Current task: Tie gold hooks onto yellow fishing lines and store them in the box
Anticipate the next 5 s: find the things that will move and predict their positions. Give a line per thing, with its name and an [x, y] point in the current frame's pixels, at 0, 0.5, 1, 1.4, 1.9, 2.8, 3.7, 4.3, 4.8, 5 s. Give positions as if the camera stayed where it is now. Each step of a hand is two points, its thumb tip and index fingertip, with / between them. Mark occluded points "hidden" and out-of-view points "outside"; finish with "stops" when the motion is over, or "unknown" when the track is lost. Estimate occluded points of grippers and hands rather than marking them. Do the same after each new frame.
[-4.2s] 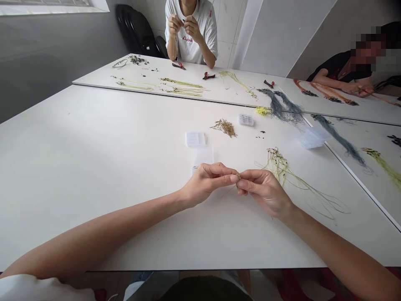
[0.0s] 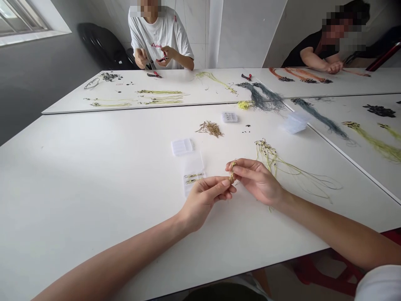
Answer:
coiled yellow fishing line with gold hooks: [232, 171] [235, 168] [231, 174] [230, 181] [232, 175] [229, 175] [229, 183] [229, 183] [229, 181] [229, 180]
left hand: [230, 182]/[236, 188] [232, 185]/[233, 194] [225, 175]/[223, 184] [228, 180]/[228, 187] [223, 176]/[224, 167] [234, 184]/[240, 191] [223, 180]/[229, 182] [221, 179]/[227, 183] [225, 176]/[226, 185] [226, 178]/[227, 184]
right hand: [235, 170]/[232, 172] [236, 165]/[236, 168] [234, 175]/[234, 177] [229, 186]/[227, 187] [233, 176]/[234, 180] [232, 177]/[232, 181] [230, 184]/[231, 189] [230, 185]/[231, 189] [231, 183]/[229, 186] [231, 182]/[230, 185]

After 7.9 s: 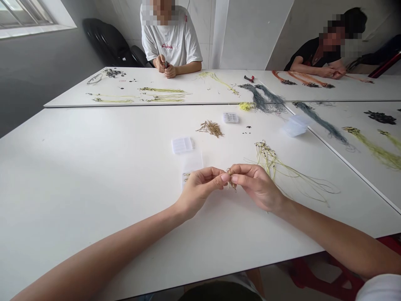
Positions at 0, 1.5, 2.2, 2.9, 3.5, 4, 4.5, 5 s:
left hand: [228, 178]/[229, 182] [228, 178]/[233, 193] [227, 178]/[235, 190] [230, 180]/[234, 187] [231, 181]/[236, 190] [230, 183]/[236, 190] [227, 179]/[238, 187] [229, 181]/[237, 190]

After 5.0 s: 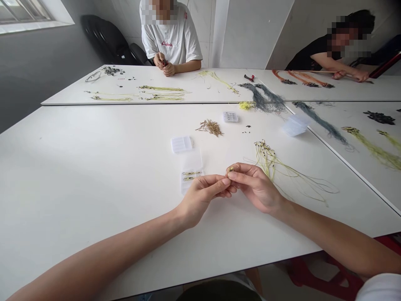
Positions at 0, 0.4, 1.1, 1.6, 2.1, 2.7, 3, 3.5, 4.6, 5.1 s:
coiled yellow fishing line with gold hooks: [230, 172] [227, 173] [227, 176] [237, 186] [231, 194] [228, 191] [230, 192] [228, 197] [229, 202] [227, 205]
left hand: [229, 180]/[236, 189] [227, 177]/[232, 190] [228, 181]/[233, 194] [224, 178]/[227, 175] [229, 196]/[231, 194] [227, 195]/[234, 189] [226, 198]/[234, 190] [230, 202]/[235, 199] [230, 200]/[231, 209] [230, 205]/[234, 212]
right hand: [231, 175]/[233, 180] [232, 175]/[227, 177] [229, 179]/[225, 180] [238, 189]/[240, 195] [236, 199]/[239, 206] [234, 195]/[233, 198] [235, 197]/[231, 194] [235, 203]/[238, 189] [231, 207]/[239, 195] [233, 210]/[240, 197]

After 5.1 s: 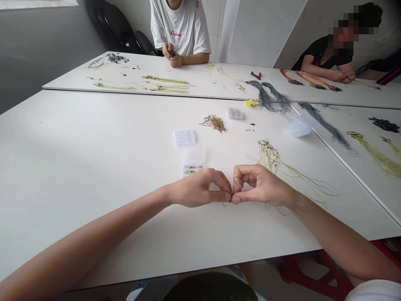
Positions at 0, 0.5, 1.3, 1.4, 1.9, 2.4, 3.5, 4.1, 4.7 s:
coiled yellow fishing line with gold hooks: [229, 199] [229, 183] [222, 181] [220, 180] [199, 170] [194, 175] stops
left hand: [232, 199]/[236, 206] [224, 182]/[227, 192] [222, 179]/[223, 188] [221, 178]/[221, 188] [199, 172]/[202, 177] [192, 174]/[194, 183] [192, 176]/[194, 185] [190, 177]/[194, 185] [190, 176]/[190, 186]
right hand: [234, 204]/[242, 191] [231, 193]/[229, 182] [228, 183]/[224, 187] [226, 182]/[222, 186] [205, 173]/[202, 176] [200, 176]/[198, 179] [203, 181]/[197, 181] [202, 182]/[195, 182] [198, 178]/[196, 183]

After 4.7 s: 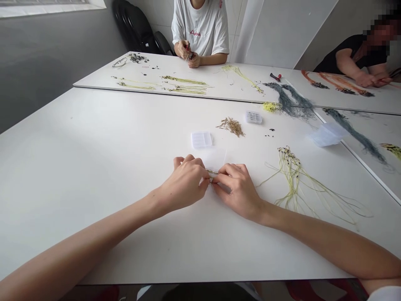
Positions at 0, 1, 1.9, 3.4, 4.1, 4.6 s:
left hand: [208, 179]/[207, 189] [208, 178]/[206, 187] [210, 181]/[209, 182] [207, 180]/[210, 185] [208, 191]/[215, 189] [207, 192]/[216, 188]

